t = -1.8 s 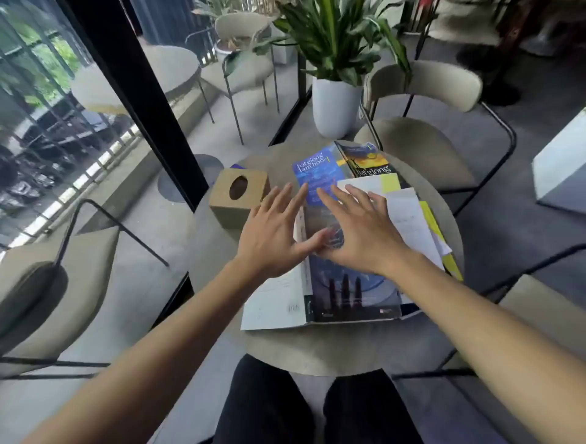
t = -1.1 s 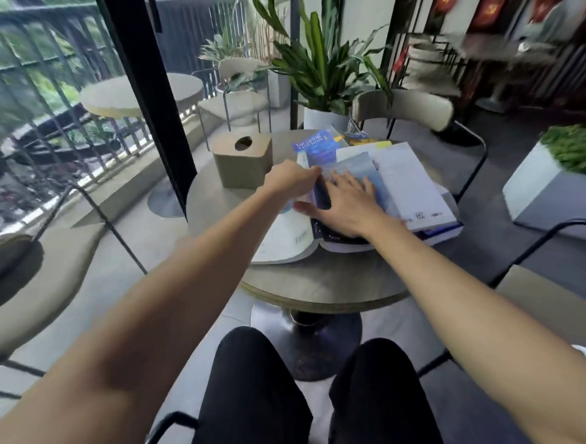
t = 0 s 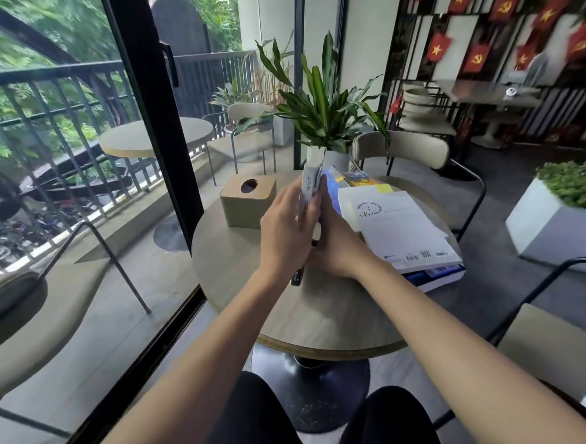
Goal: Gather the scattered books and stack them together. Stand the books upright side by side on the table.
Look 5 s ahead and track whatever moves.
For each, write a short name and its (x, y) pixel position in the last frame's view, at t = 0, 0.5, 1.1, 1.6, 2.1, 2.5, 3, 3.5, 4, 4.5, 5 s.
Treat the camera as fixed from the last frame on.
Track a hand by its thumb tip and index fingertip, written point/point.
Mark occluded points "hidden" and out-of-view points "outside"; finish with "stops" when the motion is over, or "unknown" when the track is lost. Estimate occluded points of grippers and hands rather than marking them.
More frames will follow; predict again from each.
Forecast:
white book with wreath design: (400, 229) (400, 229) (383, 227) (380, 226) (337, 197) (323, 206) (310, 208) (310, 208) (309, 207) (308, 209) (314, 209)
white book with pale yellow stripe: (349, 199) (349, 199) (349, 199) (349, 199) (349, 199) (349, 199) (349, 199) (364, 207) (365, 215) (351, 198) (328, 216)
left hand: (313, 195)/(308, 193) (325, 208)/(306, 192) (313, 208)/(302, 190) (320, 207)/(309, 195) (308, 206)/(299, 192) (313, 209)/(301, 193) (324, 216)/(302, 192) (312, 218)/(300, 191) (313, 217)/(297, 192) (316, 217)/(302, 200) (329, 215)/(307, 191)
right hand: (291, 251)/(315, 181) (283, 244)/(293, 212) (354, 227)/(394, 195) (352, 239)/(417, 212) (351, 192)/(362, 185) (305, 230)/(305, 192) (299, 259)/(299, 206) (343, 223)/(374, 197) (347, 227)/(403, 207) (359, 215)/(378, 206) (309, 249)/(319, 206)

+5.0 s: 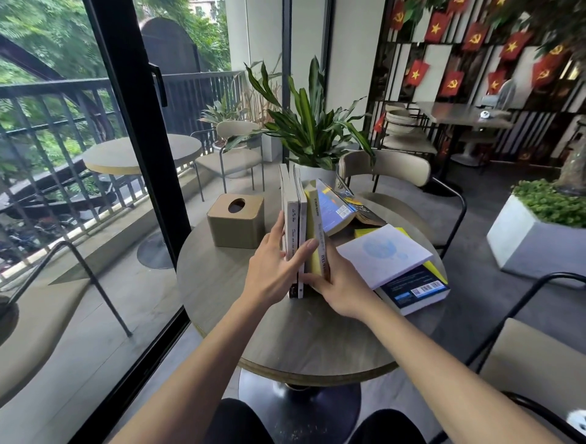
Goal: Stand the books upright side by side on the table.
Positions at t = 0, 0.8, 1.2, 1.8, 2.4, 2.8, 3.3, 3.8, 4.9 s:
gray-blue book with white spine: (291, 227) (283, 224) (278, 220) (277, 216) (275, 217) (282, 213) (283, 209) (284, 214) (286, 215)
white book with wreath design: (301, 229) (293, 226) (287, 222) (286, 218) (283, 218) (291, 214) (291, 211) (293, 216) (295, 217)
white book with pale yellow stripe: (316, 236) (301, 233) (296, 227) (294, 222) (291, 221) (299, 215) (299, 211) (304, 217) (307, 220)
lavender book with blue circle: (382, 255) (382, 255) (382, 255) (382, 255) (382, 255) (382, 255) (382, 255) (369, 255) (349, 235)
blue book with black and orange front: (341, 209) (341, 209) (341, 209) (341, 209) (324, 198) (325, 198) (327, 198) (334, 198) (334, 198)
left hand: (316, 238)/(295, 212) (316, 224)/(288, 215) (305, 226)/(288, 232) (305, 222)/(288, 227) (302, 221)/(285, 221) (306, 217)/(290, 215) (307, 216)/(291, 215) (309, 218)/(286, 209) (312, 219)/(281, 209)
right hand: (297, 270)/(306, 227) (284, 287)/(297, 230) (282, 285)/(296, 236) (277, 286)/(288, 231) (316, 232)/(310, 207) (314, 227)/(338, 193) (317, 225)/(348, 195) (336, 233)/(369, 207) (360, 197)/(376, 202)

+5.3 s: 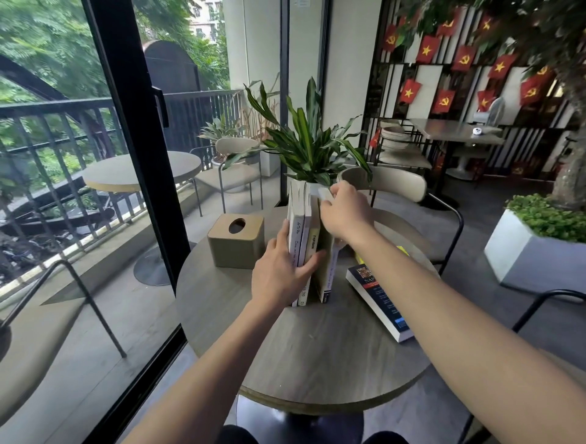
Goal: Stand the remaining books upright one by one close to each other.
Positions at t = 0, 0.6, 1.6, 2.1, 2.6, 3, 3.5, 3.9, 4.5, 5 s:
lavender book with blue circle: (328, 252) (317, 239) (314, 234) stops
blue book with black and orange front: (336, 223) (336, 223) (336, 223) (332, 223) (334, 231) (331, 233) (327, 207) (329, 227) (323, 231) (323, 235)
left hand: (320, 248)/(286, 222) (324, 288)/(284, 231) (317, 281)/(283, 239) (319, 280)/(282, 241) (318, 277)/(282, 241) (318, 277)/(280, 238) (319, 275)/(279, 237) (321, 277)/(279, 236) (328, 278)/(279, 240) (329, 280)/(278, 240)
right hand: (328, 199)/(331, 195) (281, 264)/(293, 244) (317, 224)/(327, 191) (325, 235)/(348, 211) (316, 236)/(342, 219) (325, 233)/(337, 219) (329, 221)/(337, 213) (325, 255)/(326, 246) (325, 254)/(319, 240) (353, 271)/(392, 272)

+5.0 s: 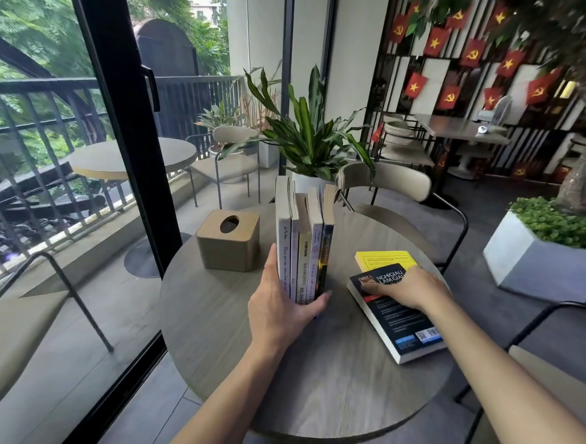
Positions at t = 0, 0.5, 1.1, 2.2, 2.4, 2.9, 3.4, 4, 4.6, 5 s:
thick black book with red band: (399, 309) (368, 251) (338, 263) (337, 257) (339, 257) (340, 262) (341, 263) (339, 264) (328, 252) (328, 251)
bright yellow book: (388, 262) (388, 262) (388, 262) (388, 262) (399, 286) (390, 272) (361, 258) (354, 254) (341, 243) (340, 240)
left hand: (330, 291)/(274, 243) (330, 291)/(274, 243) (328, 292)/(278, 246) (342, 290)/(279, 258) (345, 290)/(279, 258) (345, 291)/(279, 258) (340, 295)/(284, 253) (325, 305)/(289, 241) (304, 290)/(282, 243) (302, 283)/(276, 216)
right hand: (356, 281)/(397, 281) (378, 221)/(393, 224) (331, 249)/(336, 224) (364, 241)/(374, 225) (368, 283)/(412, 263) (395, 256)/(412, 255) (341, 272)/(337, 252) (324, 295)/(330, 255) (320, 293)/(327, 248) (322, 289)/(327, 248)

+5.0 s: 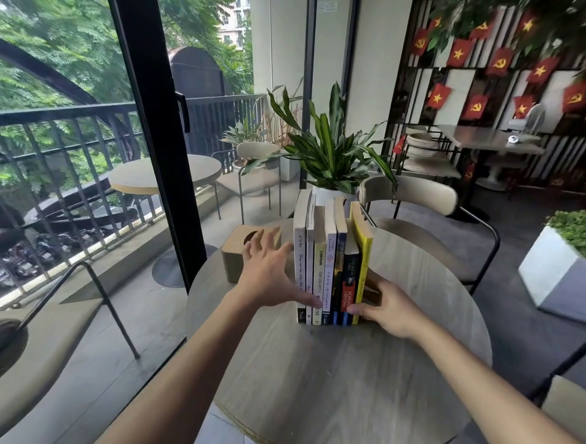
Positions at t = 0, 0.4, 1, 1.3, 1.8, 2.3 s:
gray-blue book with white spine: (300, 256) (294, 248) stops
white book with wreath design: (309, 258) (302, 250) stops
white book with pale yellow stripe: (319, 265) (310, 256) (313, 253) stops
lavender book with blue circle: (329, 261) (320, 252) stops
blue book with black and orange front: (339, 260) (330, 251) stops
thick black book with red band: (350, 271) (341, 262) (340, 258) stops
bright yellow book: (362, 262) (354, 253) stops
tan tissue box: (247, 254) (250, 252) (264, 263) stops
left hand: (323, 301)/(298, 233) (313, 291)/(297, 233) (315, 285)/(306, 250) (317, 289)/(304, 245) (328, 287)/(298, 234) (328, 282)/(301, 229)
right hand: (343, 307)/(348, 265) (337, 298)/(344, 258) (336, 293)/(345, 255) (337, 294)/(345, 253) (338, 299)/(348, 258) (338, 300)/(358, 249)

